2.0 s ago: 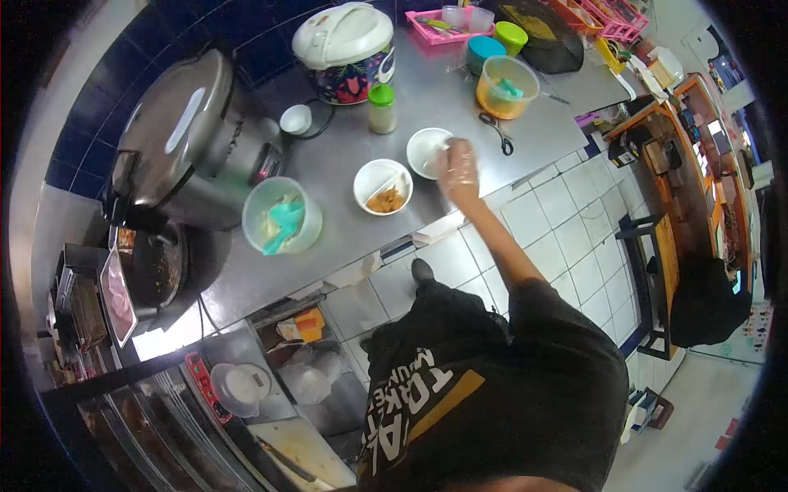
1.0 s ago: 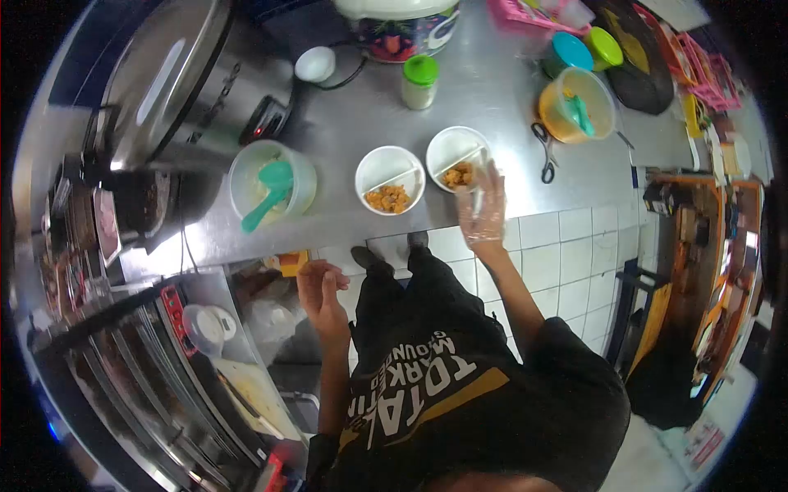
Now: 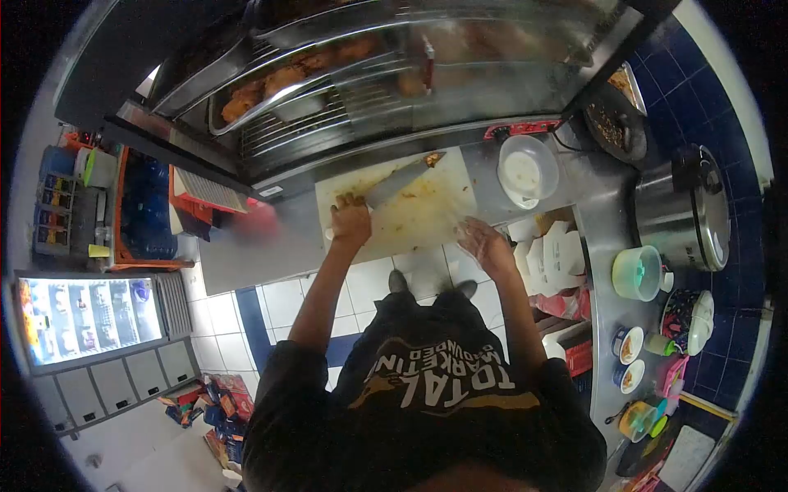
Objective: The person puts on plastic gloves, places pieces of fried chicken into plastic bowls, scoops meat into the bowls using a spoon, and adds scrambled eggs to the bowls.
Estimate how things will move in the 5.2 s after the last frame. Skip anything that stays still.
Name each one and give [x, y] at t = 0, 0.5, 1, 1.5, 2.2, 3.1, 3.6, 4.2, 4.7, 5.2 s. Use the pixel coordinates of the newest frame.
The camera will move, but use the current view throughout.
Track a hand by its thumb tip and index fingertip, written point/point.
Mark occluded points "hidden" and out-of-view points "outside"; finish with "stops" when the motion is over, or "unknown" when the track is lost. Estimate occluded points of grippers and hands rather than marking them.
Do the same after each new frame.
square steel pan of meat: [299, 106] [299, 106] [297, 105] [304, 137] [529, 264] [609, 315] stops
black meat scoop: hidden hidden hidden [298, 132] [298, 132] [595, 313] [581, 322] [583, 319] stops
left hand: [369, 201]/[360, 192] [370, 222]/[364, 213] [279, 116]/[278, 118] [270, 159]/[270, 158] [515, 268]/[509, 268] [609, 308]/[602, 322] stops
right hand: [485, 221]/[466, 220] [413, 205]/[407, 201] [413, 210]/[409, 207] [336, 137]/[338, 144] [551, 308]/[550, 314] [615, 324]/[615, 318] [623, 329]/[621, 327] [623, 326]/[622, 324] stops

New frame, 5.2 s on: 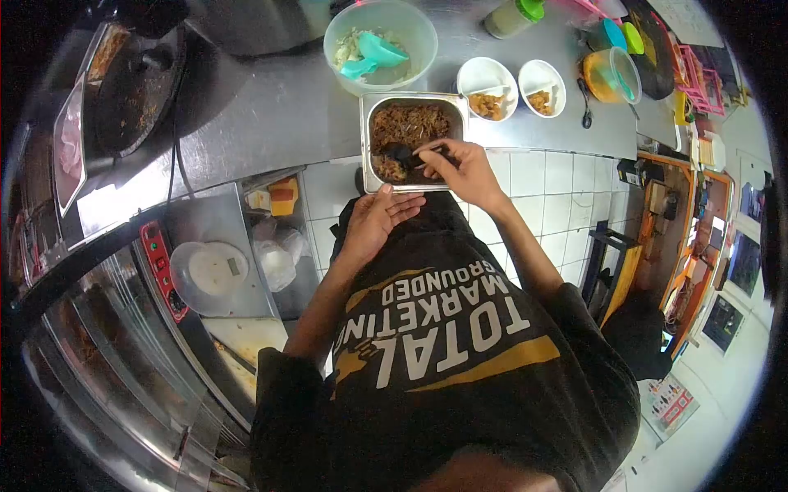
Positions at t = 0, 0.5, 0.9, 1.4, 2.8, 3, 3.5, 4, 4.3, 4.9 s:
black meat scoop: [404, 155] [444, 143] [455, 140] [519, 112] [516, 94] [512, 103] [499, 79] [502, 99] [506, 101] [405, 144]
right hand: [425, 158]/[421, 155] [474, 137]/[464, 141] [492, 141]/[479, 143] [555, 133]/[547, 130] [528, 119]/[527, 109] [531, 128]/[529, 117] [531, 100]/[520, 88] [521, 127]/[515, 116] [530, 125]/[524, 113] [426, 158]/[422, 149]

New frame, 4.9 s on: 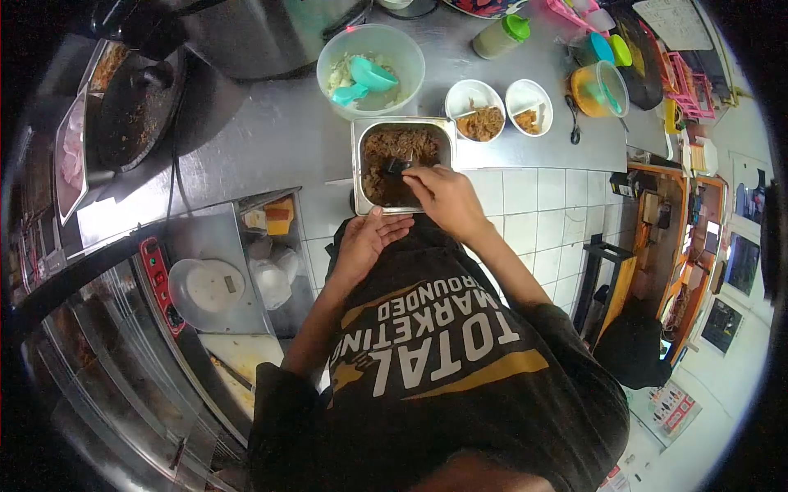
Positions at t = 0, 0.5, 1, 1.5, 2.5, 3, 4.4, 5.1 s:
square steel pan of meat: [403, 165] [403, 165] [403, 165] [406, 166] [406, 166] [406, 165] [406, 164] [303, 338]
black meat scoop: [396, 166] [386, 180] [402, 175] [454, 161] [560, 112] [561, 115] [437, 158] [312, 337]
left hand: [375, 208]/[399, 213] [375, 207]/[399, 211] [376, 207]/[397, 215] [376, 207]/[400, 214] [374, 208]/[397, 216] [376, 207]/[400, 215] [376, 209]/[399, 213] [324, 362]/[336, 349]
right hand: [413, 181]/[410, 172] [406, 180]/[401, 177] [432, 167]/[423, 168] [492, 160]/[479, 161] [568, 104]/[571, 113] [575, 112]/[575, 117] [449, 185]/[452, 168] [337, 332]/[348, 319]

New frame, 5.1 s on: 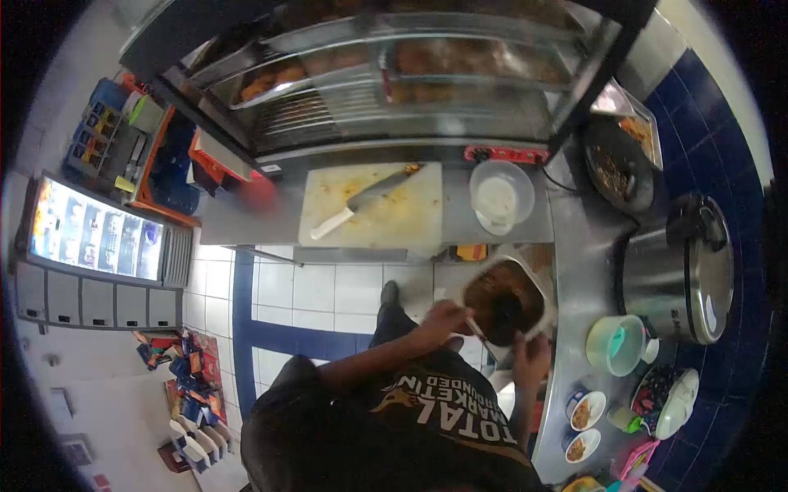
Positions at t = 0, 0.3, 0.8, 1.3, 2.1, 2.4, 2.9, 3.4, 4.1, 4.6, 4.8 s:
white divided plastic bowl: [586, 410] [586, 410] [586, 410] [586, 410] [586, 410] [586, 410] [586, 410] [586, 408] outside outside outside
white divided plastic bowl: [582, 445] [582, 445] [582, 445] [582, 445] [582, 445] [582, 445] [582, 445] [576, 437] outside outside outside
square steel pan of meat: [504, 301] [311, 171] [271, 127] [285, 108] hidden hidden hidden hidden hidden hidden hidden
sliding glass door: [462, 68] [462, 68] [462, 68] [462, 68] [318, 88] [295, 78] [425, 93] hidden hidden hidden hidden
left hand: [470, 312]/[470, 322] [284, 198]/[289, 210] [251, 151]/[251, 165] [268, 116]/[272, 127] [272, 114]/[266, 106] [289, 124]/[266, 103] [518, 269]/[526, 260] [597, 396]/[599, 390] outside outside outside
right hand: [519, 334]/[525, 343] [341, 180]/[356, 182] [296, 128]/[311, 127] [307, 111]/[314, 108] [383, 205]/[390, 197] [414, 275]/[423, 267] [519, 448]/[520, 446] [587, 448]/[589, 445] outside outside outside

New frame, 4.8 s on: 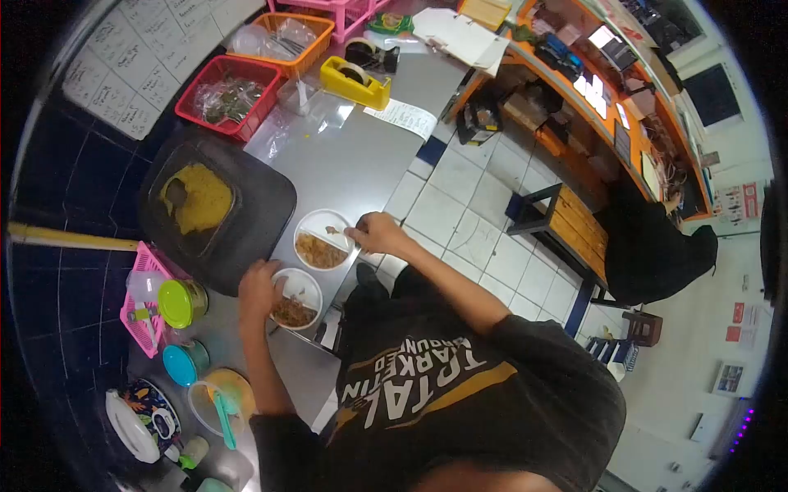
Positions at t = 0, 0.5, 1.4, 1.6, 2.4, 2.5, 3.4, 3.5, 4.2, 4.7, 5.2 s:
black mesh food cover: [215, 209] [217, 200] [177, 183] [141, 152] [141, 171] [128, 170] [124, 161] stops
black egg scoop: [176, 193] [176, 193] [176, 193] [176, 193] [176, 193] [176, 193] [196, 210] [200, 217] [217, 220] [210, 198] [319, 225]
left hand: [277, 275]/[276, 263] [185, 304]/[186, 308] [150, 353]/[149, 344] [86, 295]/[76, 302] [44, 221]/[49, 224] [70, 228]/[74, 225] [222, 237]/[222, 245] [223, 237]/[221, 244] [219, 237]/[214, 231] [220, 243]/[219, 239] [219, 244]/[221, 239]
right hand: [351, 232]/[362, 240] [284, 178]/[291, 173] [256, 128]/[255, 144] [287, 96]/[279, 104] [189, 203]/[185, 198] [180, 215]/[176, 213] [207, 197]/[189, 197] [210, 203]/[192, 204] [222, 209]/[222, 207] [214, 191]/[224, 191] [345, 209]/[321, 203]

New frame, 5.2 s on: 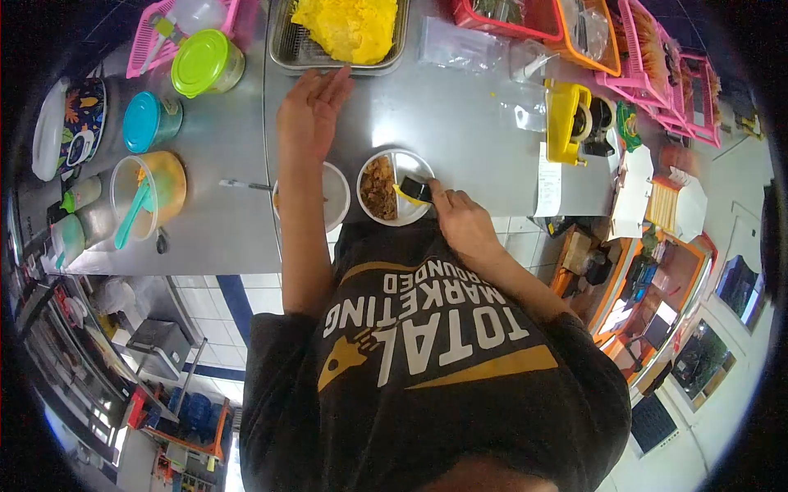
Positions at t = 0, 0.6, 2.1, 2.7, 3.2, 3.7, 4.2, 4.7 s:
black egg scoop: [414, 189] [413, 194] [351, 122] [327, 192] [332, 15] outside outside hidden
small clear packet of green sauce: hidden hidden hidden hidden hidden hidden outside [456, 119]
left hand: [315, 79]/[321, 68] [311, 79]/[322, 68] [210, 179]/[224, 154] [207, 232]/[211, 207] [197, 224]/[206, 199] [220, 201]/[230, 178] [274, 173]/[281, 150] [449, 134]/[440, 94]
right hand: [447, 211]/[441, 179] [446, 217]/[434, 184] [362, 124]/[369, 128] [366, 208]/[334, 181] [361, 41]/[345, 12] [381, 24]/[370, 11] outside [469, 122]/[460, 95]

